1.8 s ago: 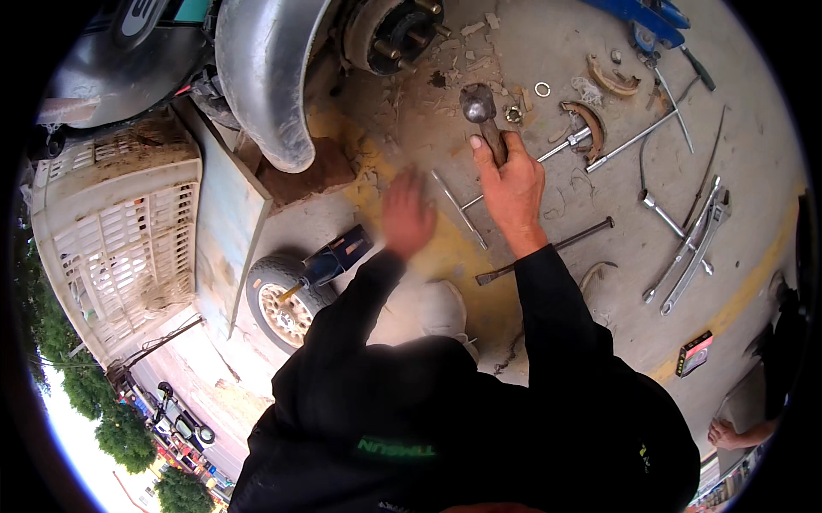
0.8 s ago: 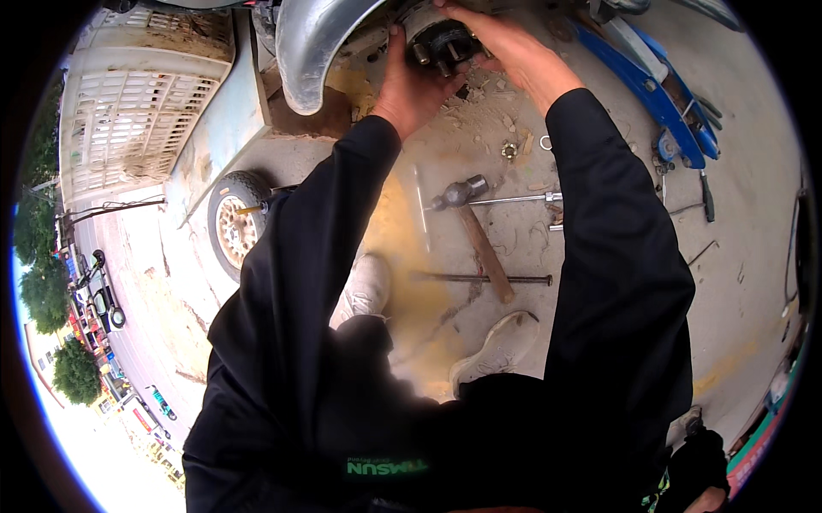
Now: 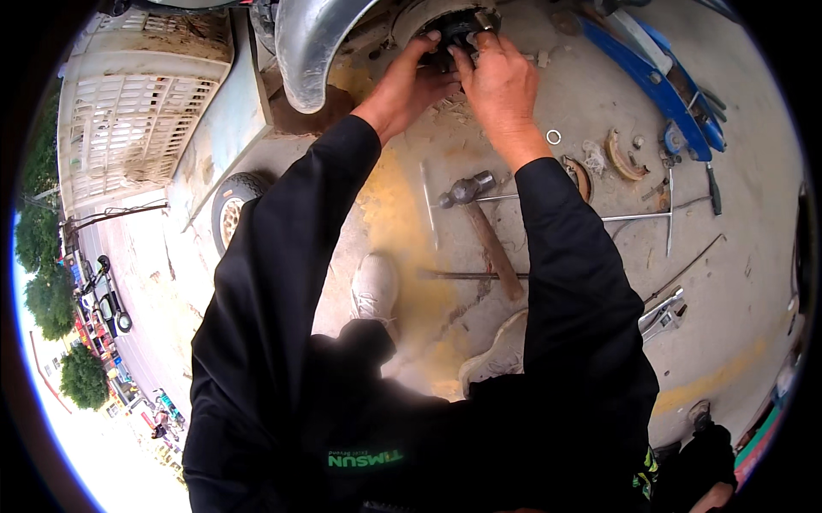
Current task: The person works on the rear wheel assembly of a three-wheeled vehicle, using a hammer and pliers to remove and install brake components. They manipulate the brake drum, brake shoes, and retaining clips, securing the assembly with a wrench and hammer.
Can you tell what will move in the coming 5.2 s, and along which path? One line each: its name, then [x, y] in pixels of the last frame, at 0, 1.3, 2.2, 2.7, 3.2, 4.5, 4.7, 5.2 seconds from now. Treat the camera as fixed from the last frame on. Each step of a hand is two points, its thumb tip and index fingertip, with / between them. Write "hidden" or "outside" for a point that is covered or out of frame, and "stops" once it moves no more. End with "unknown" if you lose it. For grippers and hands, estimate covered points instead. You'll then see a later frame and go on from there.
ball-peen hammer with wooden handle: [485, 235] [485, 235] [485, 235] [483, 215] [488, 90] [484, 140] [482, 139] [500, 128]
right hand: [455, 50]/[474, 46] outside/[445, 8] [489, 51]/[498, 48] [476, 231]/[493, 224] [466, 96]/[494, 117] [500, 129]/[468, 129] [501, 127]/[467, 129] [465, 136]/[490, 135]

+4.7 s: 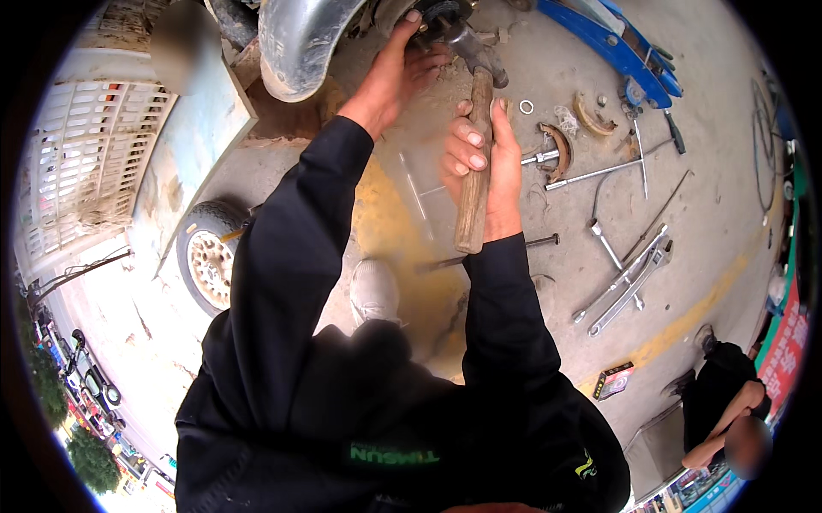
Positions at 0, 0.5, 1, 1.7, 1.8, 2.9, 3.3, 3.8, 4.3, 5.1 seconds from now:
ball-peen hammer with wooden handle: [480, 113] [497, 99] [480, 92] [517, 92] [525, 92] [496, 240] [508, 240] stops
left hand: [416, 20]/[437, 36] [413, 20]/[438, 35] [415, 39]/[432, 41] [419, 43]/[428, 46] [420, 41]/[431, 45] [395, 39]/[404, 34] [393, 35]/[401, 33] [399, 48]/[402, 45] [438, 97]/[435, 99] [556, 90]/[562, 63]
right hand: [500, 98]/[469, 103] [470, 110]/[491, 107] [504, 120]/[500, 88] [527, 71]/[499, 86] [524, 70]/[499, 85] [514, 249]/[503, 225] [735, 271]/[744, 258] [584, 288]/[591, 279] [640, 234]/[647, 224] [654, 66]/[655, 45]

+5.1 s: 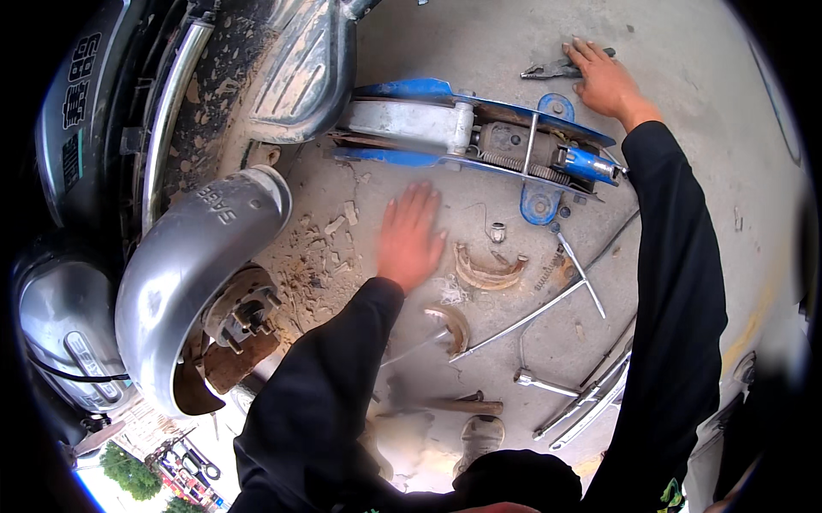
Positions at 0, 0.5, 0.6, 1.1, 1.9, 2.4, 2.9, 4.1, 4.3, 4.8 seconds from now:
ball-peen hammer with wooden handle: [439, 405] [439, 405] [439, 405] [439, 405] [439, 405] [439, 405] [439, 405] [439, 405] [430, 396] [416, 410]
pliers with dark green handles: [560, 69] [696, 215] [688, 299] [308, 351] [291, 354] [284, 351] [281, 348] [392, 368] [400, 369] [400, 369]
left hand: [439, 233]/[432, 191] [444, 221]/[434, 182] [437, 222]/[426, 188] [321, 368]/[364, 335] [302, 366]/[345, 337] [289, 359]/[337, 331] [275, 341]/[328, 313] [227, 320]/[283, 285] [226, 321]/[281, 280] [233, 302]/[281, 260]
right hand: [583, 75]/[570, 40] [727, 189]/[713, 173] [685, 282]/[671, 249] [362, 363]/[350, 328] [335, 356]/[322, 340] [331, 364]/[323, 346] [326, 365]/[312, 345] [421, 380]/[418, 360] [442, 403]/[437, 383] [422, 408]/[432, 406]

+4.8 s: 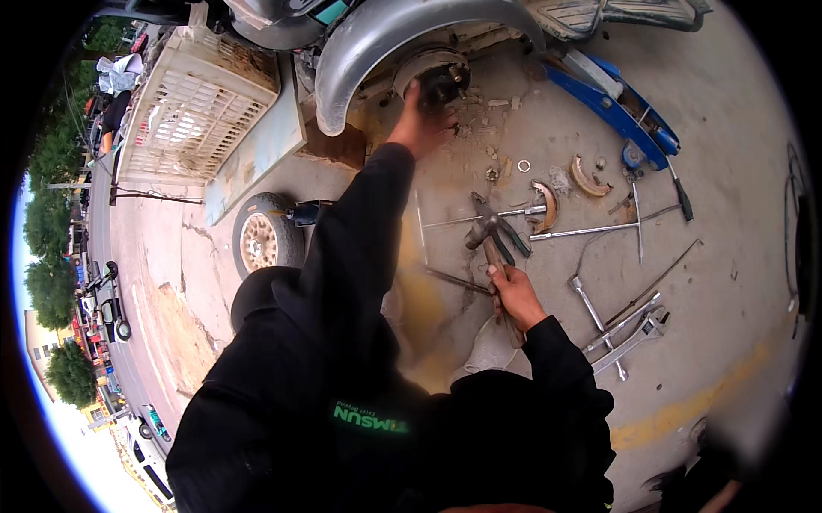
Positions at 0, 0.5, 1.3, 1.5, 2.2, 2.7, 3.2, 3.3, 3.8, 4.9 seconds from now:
ball-peen hammer with wooden handle: [496, 259] [519, 98] [525, 95] [526, 106] [545, 175] stops
pliers with dark green handles: [496, 221] [496, 221] [496, 221] [496, 221] [490, 216] [486, 175] [454, 130] [458, 128] [456, 123] [453, 129]
left hand: [416, 82]/[448, 99] [432, 86]/[460, 104] [409, 93]/[450, 118] [407, 89]/[449, 115] [440, 205]/[435, 210] [491, 167]/[497, 190] [459, 124]/[478, 149] [464, 124]/[479, 151] [457, 117]/[486, 143] [408, 130]/[398, 126]
right hand: [493, 268]/[495, 277] [527, 79]/[512, 100] [519, 80]/[505, 99] [523, 89]/[509, 108] [502, 235]/[519, 209] [486, 200]/[482, 205] [472, 148]/[455, 152] [475, 144]/[457, 152] [469, 147]/[447, 147] [455, 160]/[435, 160]

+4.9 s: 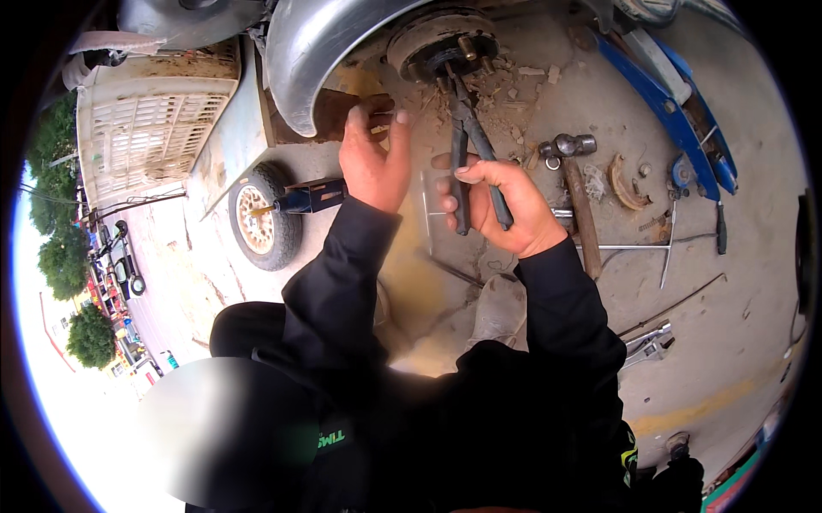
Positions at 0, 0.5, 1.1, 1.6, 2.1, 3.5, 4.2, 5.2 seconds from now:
pliers with dark green handles: [465, 128] [491, 122] [527, 173] [462, 126] [465, 118] [467, 120] [466, 117] [473, 177]
left hand: [404, 117]/[392, 108] [324, 72]/[286, 5] [317, 65]/[280, 1] [317, 64]/outside [324, 59]/outside [312, 72]/[280, 2] [311, 72]/outside [323, 69]/[280, 1]
right hand: [464, 171]/[438, 164] [494, 161]/[471, 162] [517, 212]/[500, 198] [461, 185]/[440, 168] [454, 168]/[444, 164] [459, 177]/[444, 172] [470, 175]/[454, 167] [488, 239]/[471, 232]

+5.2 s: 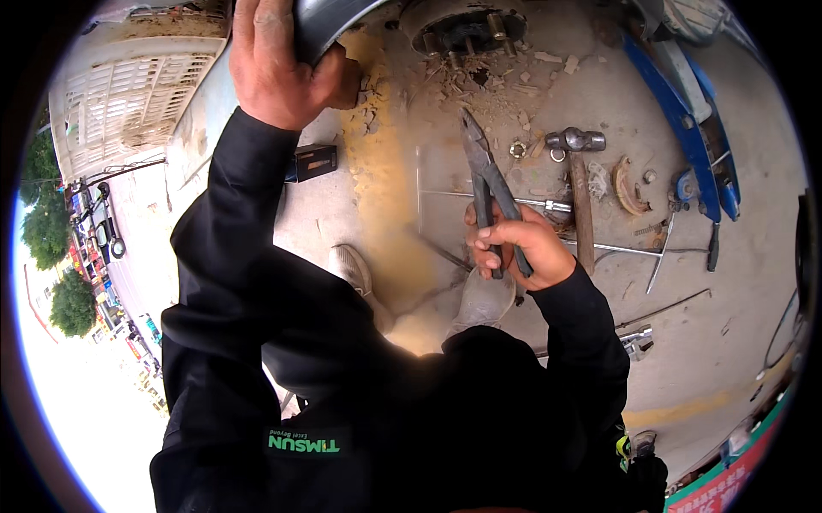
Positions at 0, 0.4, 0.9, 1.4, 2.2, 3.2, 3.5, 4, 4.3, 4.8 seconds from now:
pliers with dark green handles: [484, 169] [530, 139] [524, 104] [545, 124] [526, 46] [518, 47] [499, 46] [501, 49] [506, 54] [493, 47]
left hand: [327, 31]/outside [394, 117]/[332, 64] [553, 114]/[577, 106] [556, 140]/[577, 128] [543, 37]/[570, 47] [549, 22]/[567, 35] [539, 18]/[564, 32] [537, 7]/[576, 16] [538, 23]/[572, 32] [542, 13]/[571, 21]
right hand: [488, 232]/[470, 222] [541, 187]/[546, 157] [582, 140]/[575, 76] [563, 170]/[578, 162] [586, 52]/[583, 17] [570, 54]/[568, 14] [583, 42]/outside [588, 45]/[563, 11] [583, 64]/[570, 34] [579, 42]/outside

